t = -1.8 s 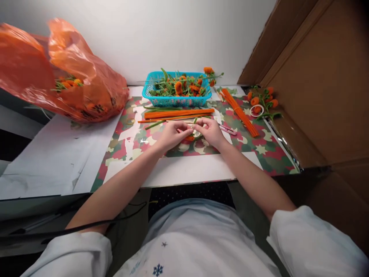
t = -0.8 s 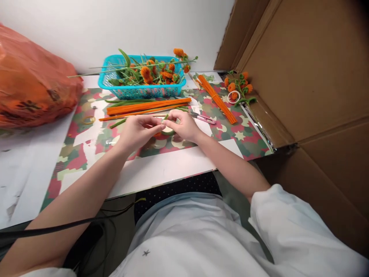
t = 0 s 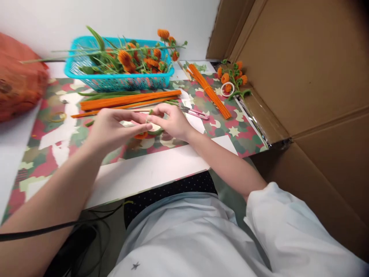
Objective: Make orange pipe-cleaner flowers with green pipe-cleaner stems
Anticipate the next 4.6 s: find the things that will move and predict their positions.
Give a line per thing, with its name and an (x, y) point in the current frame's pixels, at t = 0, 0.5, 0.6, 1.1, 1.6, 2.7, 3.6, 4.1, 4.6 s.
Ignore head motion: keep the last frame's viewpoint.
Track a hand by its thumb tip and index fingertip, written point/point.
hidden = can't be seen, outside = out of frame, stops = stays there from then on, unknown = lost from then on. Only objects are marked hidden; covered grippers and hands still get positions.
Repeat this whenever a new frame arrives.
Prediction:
orange pipe-cleaner flower with green stem: (142, 133) (137, 141) (137, 142) (133, 143) (136, 134) (132, 143) (135, 140) (134, 142) (132, 144)
roll of green floral tape: (155, 129) (142, 129) (142, 131) (141, 132) (139, 130) (139, 132) (139, 130) (139, 131) (138, 134)
left hand: (152, 125)/(145, 125) (146, 128)/(151, 138) (151, 131)/(148, 135) (146, 129)/(150, 137) (145, 124)/(144, 127) (144, 128)/(143, 137) (145, 124)/(143, 132) (142, 125)/(144, 133) (145, 129)/(142, 133)
right hand: (146, 117)/(152, 122) (144, 122)/(149, 127) (144, 121)/(150, 128) (146, 124)/(145, 127) (149, 123)/(150, 127) (148, 123)/(147, 127) (149, 121)/(146, 125) (148, 121)/(147, 125) (145, 127)/(146, 132)

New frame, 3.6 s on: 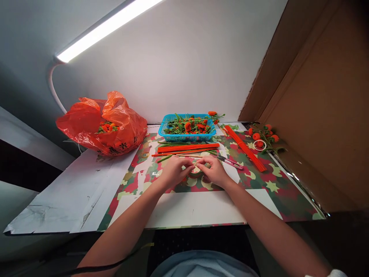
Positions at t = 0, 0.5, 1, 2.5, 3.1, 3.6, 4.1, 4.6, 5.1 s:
orange pipe-cleaner flower with green stem: (186, 177) (185, 178) (184, 180) hidden hidden hidden (184, 204) (187, 215) (178, 210)
left hand: (195, 166)/(191, 171) (194, 166)/(192, 173) (195, 170)/(191, 173) (194, 165)/(195, 167) (202, 162)/(203, 164) (186, 148)/(184, 152) (180, 184)/(184, 176) (186, 195)/(186, 190) (187, 190)/(182, 189)
right hand: (197, 164)/(195, 166) (197, 164)/(195, 167) (194, 168)/(194, 172) (196, 165)/(194, 170) (194, 160)/(196, 157) (194, 166)/(190, 165) (197, 168)/(194, 164) unknown

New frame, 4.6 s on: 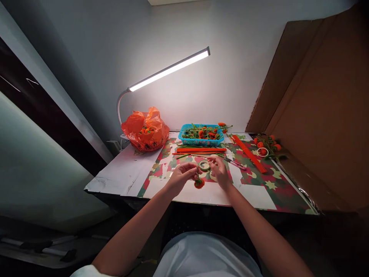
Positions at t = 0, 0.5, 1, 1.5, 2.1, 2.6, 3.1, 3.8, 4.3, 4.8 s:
orange pipe-cleaner flower with green stem: (199, 182) (193, 181) (201, 173) (206, 159) (206, 153) stops
left hand: (199, 168)/(199, 169) (200, 167)/(197, 169) (200, 158)/(197, 163) (203, 147)/(203, 151) (208, 153)/(207, 152) (208, 155)/(207, 153) (208, 155)/(207, 150) (207, 154)/(208, 152) stops

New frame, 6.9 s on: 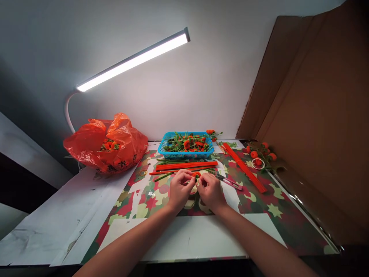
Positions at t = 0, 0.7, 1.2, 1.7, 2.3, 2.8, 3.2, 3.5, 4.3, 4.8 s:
orange pipe-cleaner flower with green stem: (196, 176) (195, 176) (194, 177) (194, 178) (190, 180) (192, 180) (190, 182) (190, 186) stops
left hand: (195, 177)/(193, 183) (192, 176)/(191, 173) (191, 177)/(191, 174) (195, 182)/(190, 167) (191, 184)/(195, 178) (195, 187)/(194, 175) (196, 191)/(197, 175) (198, 189)/(200, 186) (198, 189)/(197, 184) (197, 195)/(202, 184)
right hand: (199, 179)/(203, 187) (200, 176)/(199, 177) (205, 175)/(200, 168) (200, 176)/(198, 178) (199, 181)/(196, 182) (200, 180)/(198, 182) (196, 184)/(193, 188) (193, 189)/(190, 193) (191, 187)/(190, 195) (194, 190)/(192, 198)

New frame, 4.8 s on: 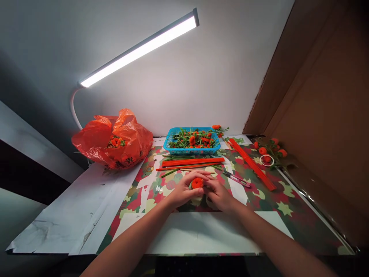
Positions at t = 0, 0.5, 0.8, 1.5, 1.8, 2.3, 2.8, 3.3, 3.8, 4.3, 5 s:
orange pipe-cleaner flower with green stem: (197, 183) (198, 183) (198, 185) (196, 186) (198, 183) (198, 183) (198, 184) (199, 182) (202, 178) (200, 176) (203, 183)
left hand: (205, 192)/(209, 181) (203, 193)/(207, 180) (207, 194)/(208, 186) (207, 193)/(205, 191) (203, 206)/(207, 170) (204, 189)/(205, 177) (204, 189)/(207, 183) (203, 199)/(198, 161) (201, 177)/(204, 176) (198, 172)/(200, 176) (203, 183)/(199, 185)
right hand: (201, 187)/(199, 195) (200, 187)/(200, 197) (199, 189)/(196, 197) (200, 190)/(196, 197) (200, 187)/(200, 195) (201, 186)/(202, 195) (201, 186)/(198, 192) (202, 184)/(200, 189) (202, 186)/(206, 194) (205, 177)/(201, 176) (204, 181)/(206, 187)

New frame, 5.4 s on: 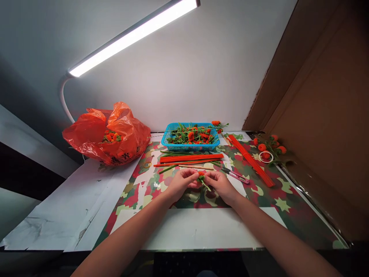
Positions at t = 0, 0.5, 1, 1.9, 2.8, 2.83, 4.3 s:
left hand: (200, 174)/(199, 178) (201, 179)/(198, 184) (203, 179)/(198, 186) (200, 172)/(197, 178) (196, 168)/(198, 170) (198, 170)/(199, 171) (201, 177)/(197, 165)
right hand: (202, 176)/(203, 181) (201, 178)/(202, 183) (200, 177)/(203, 182) (206, 174)/(199, 177) stops

